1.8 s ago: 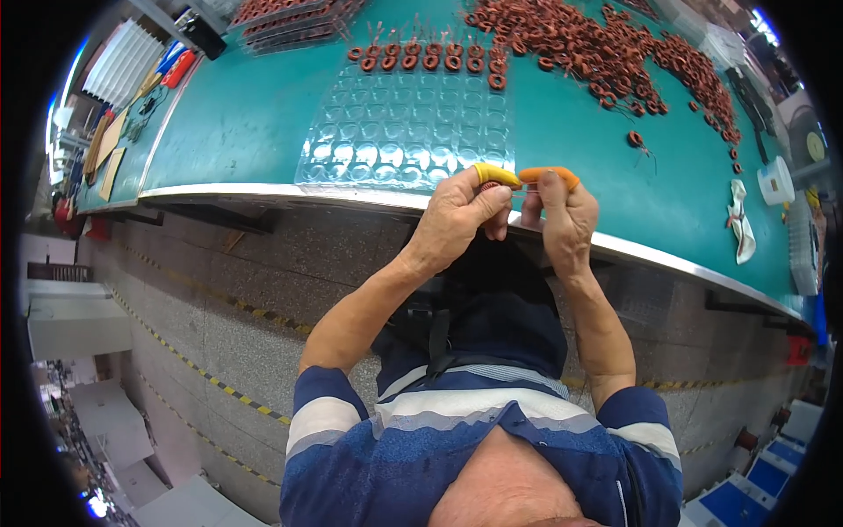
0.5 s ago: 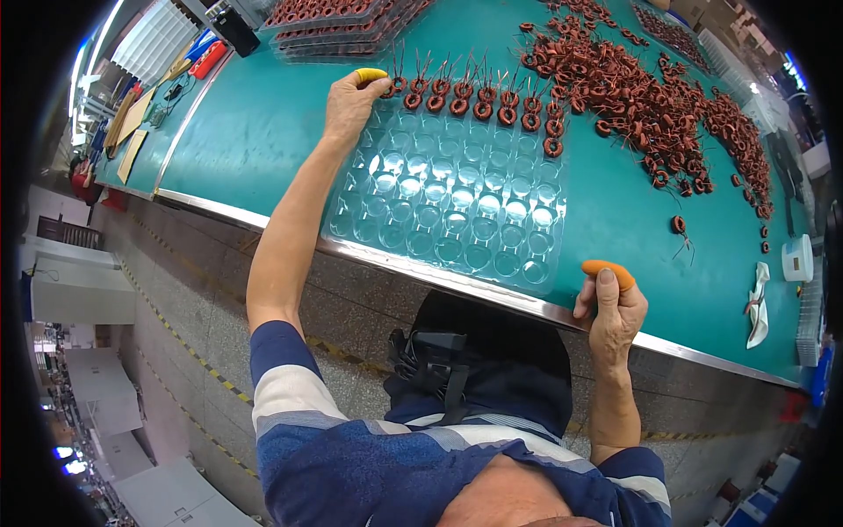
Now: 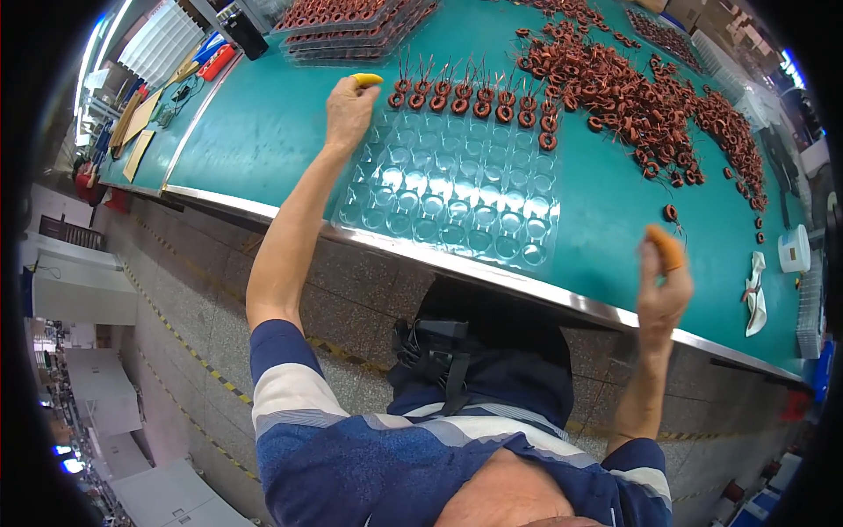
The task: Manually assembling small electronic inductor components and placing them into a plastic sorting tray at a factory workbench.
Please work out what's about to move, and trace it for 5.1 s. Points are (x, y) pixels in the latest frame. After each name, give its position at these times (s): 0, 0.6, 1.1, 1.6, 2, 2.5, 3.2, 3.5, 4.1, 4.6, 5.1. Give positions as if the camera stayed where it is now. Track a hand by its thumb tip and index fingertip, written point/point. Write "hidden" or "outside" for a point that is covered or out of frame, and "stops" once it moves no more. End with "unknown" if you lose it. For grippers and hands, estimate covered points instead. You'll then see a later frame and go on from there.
copper-wound ring inductor: (669, 213) (645, 220) (563, 259) (568, 261) (551, 234) (548, 253) (527, 241) (533, 245) (534, 270) (531, 276) (543, 264)
left hand: (376, 89)/(375, 82) (455, 184)/(466, 174) (585, 273)/(583, 251) (582, 268)/(587, 268) (570, 237)/(574, 241) (553, 241)/(565, 249) (541, 252)/(552, 224) (547, 264)/(555, 238) (543, 274)/(552, 268) (548, 286)/(556, 272) (542, 260)/(556, 265)
right hand: (646, 242)/(646, 229) (661, 228)/(661, 214) (595, 258)/(590, 241) (604, 257)/(609, 246) (593, 261)/(607, 256) (605, 263)/(602, 254) (589, 256)/(567, 237) (589, 258)/(564, 256) (591, 249)/(580, 250) (595, 245)/(578, 246) (603, 251)/(587, 245)

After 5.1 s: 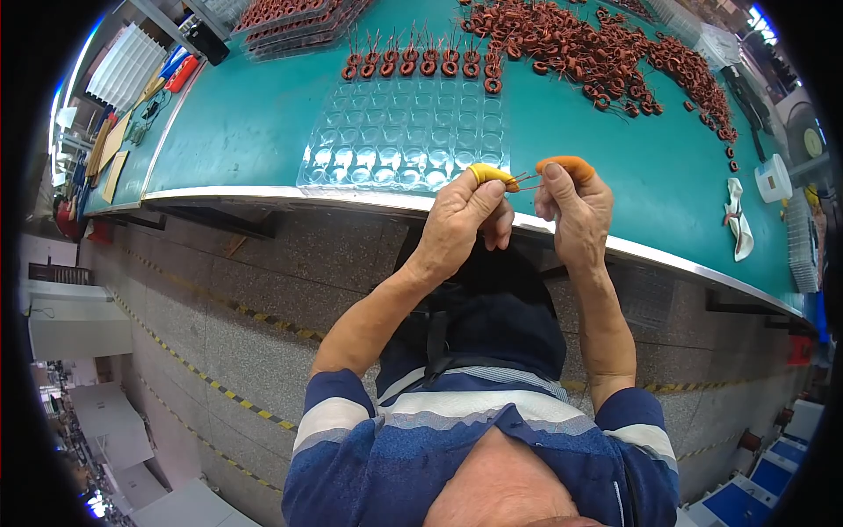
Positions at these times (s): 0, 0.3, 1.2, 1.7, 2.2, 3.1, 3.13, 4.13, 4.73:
copper-wound ring inductor: (501, 187) (490, 175) (491, 185) (488, 201) (486, 204) (501, 168) (498, 167) (479, 150) (381, 87)
left hand: (497, 181)/(514, 188) (490, 173)/(500, 175) (497, 204)/(500, 179) (480, 223)/(495, 194) (477, 232)/(484, 203) (509, 177)/(515, 158) (505, 175)/(514, 156) (481, 150)/(489, 146) (392, 80)/(397, 78)
right hand: (556, 164)/(542, 165) (567, 169)/(544, 179) (523, 173)/(512, 187) (515, 182)/(505, 196) (509, 189)/(502, 201) (538, 162)/(530, 175) (535, 162)/(528, 174) (531, 162)/(526, 149) (524, 165)/(518, 156)

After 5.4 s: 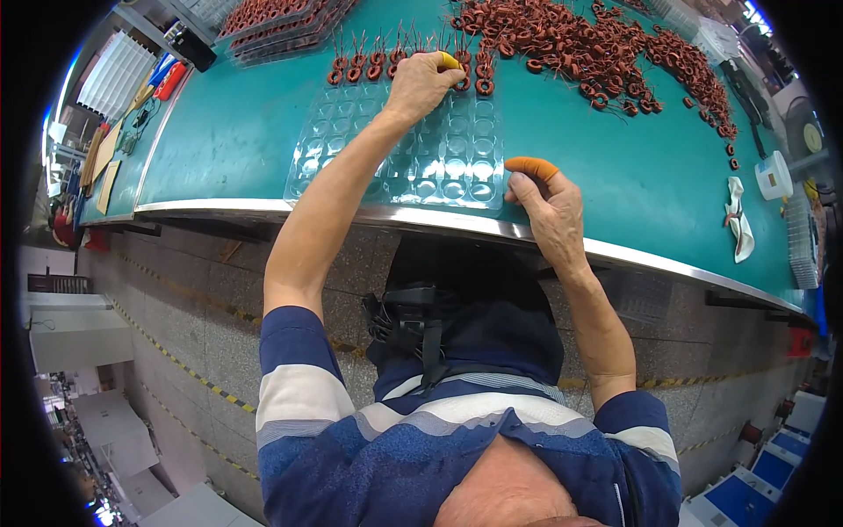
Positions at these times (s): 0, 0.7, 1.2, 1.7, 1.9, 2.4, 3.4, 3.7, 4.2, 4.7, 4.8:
copper-wound ring inductor: hidden hidden (613, 84) (498, 143) (490, 153) (490, 158) (499, 148) (479, 145) (471, 152) (482, 168) (483, 171)
left hand: (464, 73)/(456, 68) (439, 147)/(441, 135) (461, 186)/(466, 175) (491, 144)/(507, 131) (486, 155)/(499, 148) (489, 147)/(511, 155) (498, 138)/(510, 146) (477, 135)/(490, 134) (492, 159)/(490, 135) (502, 173)/(499, 152) (503, 177)/(502, 157)
right hand: (513, 175)/(507, 167) (579, 104)/(594, 82) (614, 78)/(610, 74) (527, 116)/(516, 104) (522, 127)/(510, 117) (511, 154)/(523, 144) (534, 123)/(514, 132) (539, 115)/(510, 119) (527, 136)/(510, 135) (543, 149)/(527, 158) (547, 148)/(529, 155)

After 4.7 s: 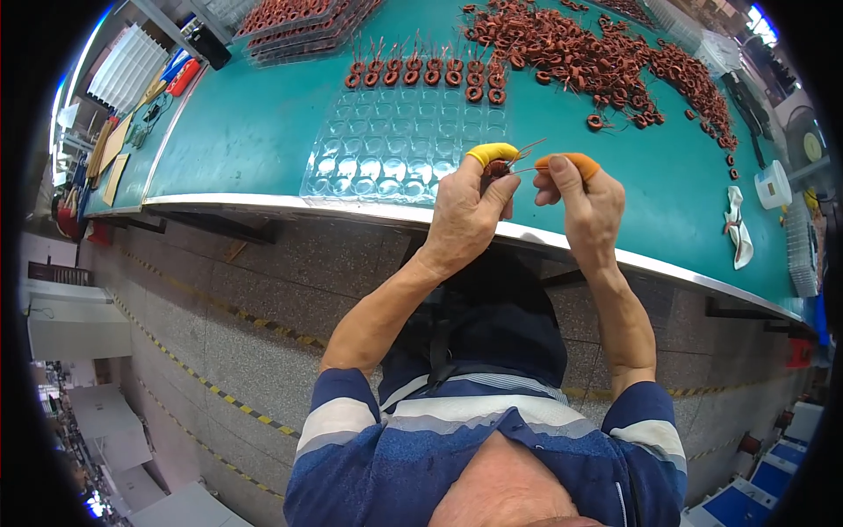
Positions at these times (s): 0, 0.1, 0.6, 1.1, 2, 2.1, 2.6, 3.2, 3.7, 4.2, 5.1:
copper-wound ring inductor: (497, 171) (498, 174) (501, 171) (508, 175) (508, 178) (505, 176) (505, 178) (500, 176) (499, 178) (490, 195) (493, 176)
left hand: (516, 177)/(513, 156) (517, 180)/(515, 162) (518, 173)/(522, 166) (517, 170)/(523, 180) (518, 181)/(524, 175) (518, 180)/(522, 166) (519, 185)/(517, 168) (504, 193)/(502, 166) (503, 189)/(500, 168) (493, 218)/(500, 183) (499, 179)/(515, 155)
right hand: (555, 154)/(539, 163) (559, 153)/(541, 161) (550, 153)/(540, 139) (550, 148)/(541, 154) (553, 143)/(538, 152) (559, 144)/(543, 154) (540, 157)/(526, 175) (538, 156)/(518, 169) (526, 158)/(516, 171) (520, 173)/(512, 187) (530, 167)/(523, 163)

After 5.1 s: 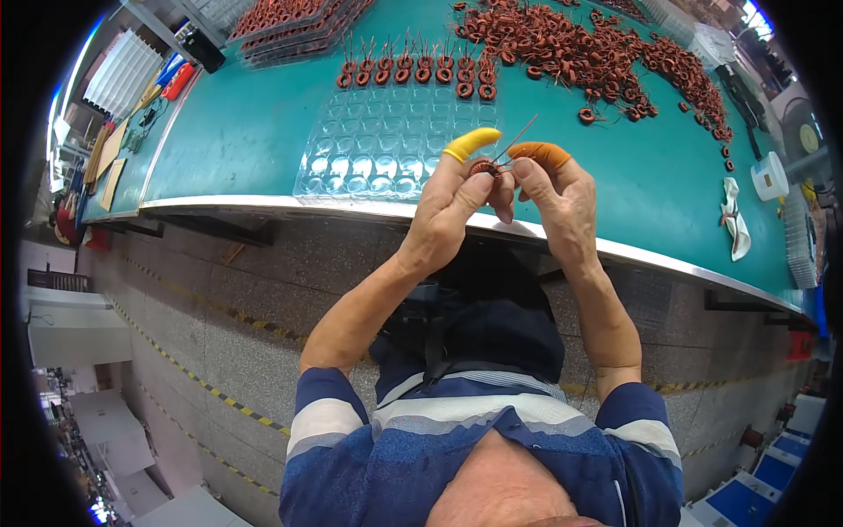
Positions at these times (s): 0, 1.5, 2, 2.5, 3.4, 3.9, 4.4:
copper-wound ring inductor: (482, 170) (456, 85) (486, 110) stops
copper-wound ring inductor: (586, 116) (574, 108) (570, 108) (586, 98) (503, 170) (511, 186) (492, 180)
left hand: (488, 173)/(504, 150) (475, 88)/(468, 84) (490, 100)/(484, 96) (503, 171)/(505, 154) (502, 161)/(521, 164) (506, 174)/(523, 179) (511, 180)/(509, 170)
right hand: (519, 160)/(514, 157) (567, 115)/(570, 106) (567, 113)/(569, 108) (581, 101)/(581, 90) (541, 174)/(554, 137) (529, 183)/(532, 141) (535, 163)/(528, 151)

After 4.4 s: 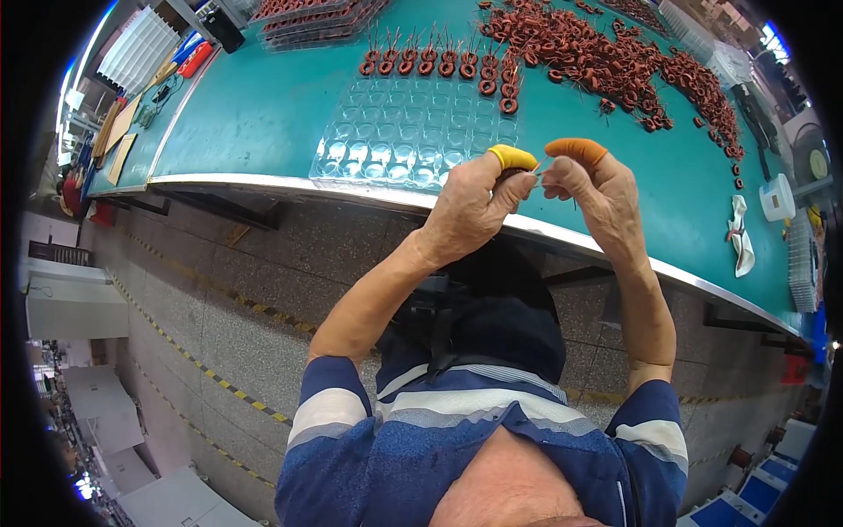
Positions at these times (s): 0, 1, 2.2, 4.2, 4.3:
copper-wound ring inductor: (514, 175) (516, 162) (512, 153) (487, 178) (486, 181)
left hand: (532, 177)/(529, 168) (531, 164)/(534, 160) (524, 146)/(528, 151) (502, 182)/(510, 181) (498, 181)/(507, 183)
right hand: (556, 162)/(549, 151) (554, 166)/(563, 153) (562, 148)/(560, 147) (541, 162)/(526, 171) (541, 163)/(530, 169)

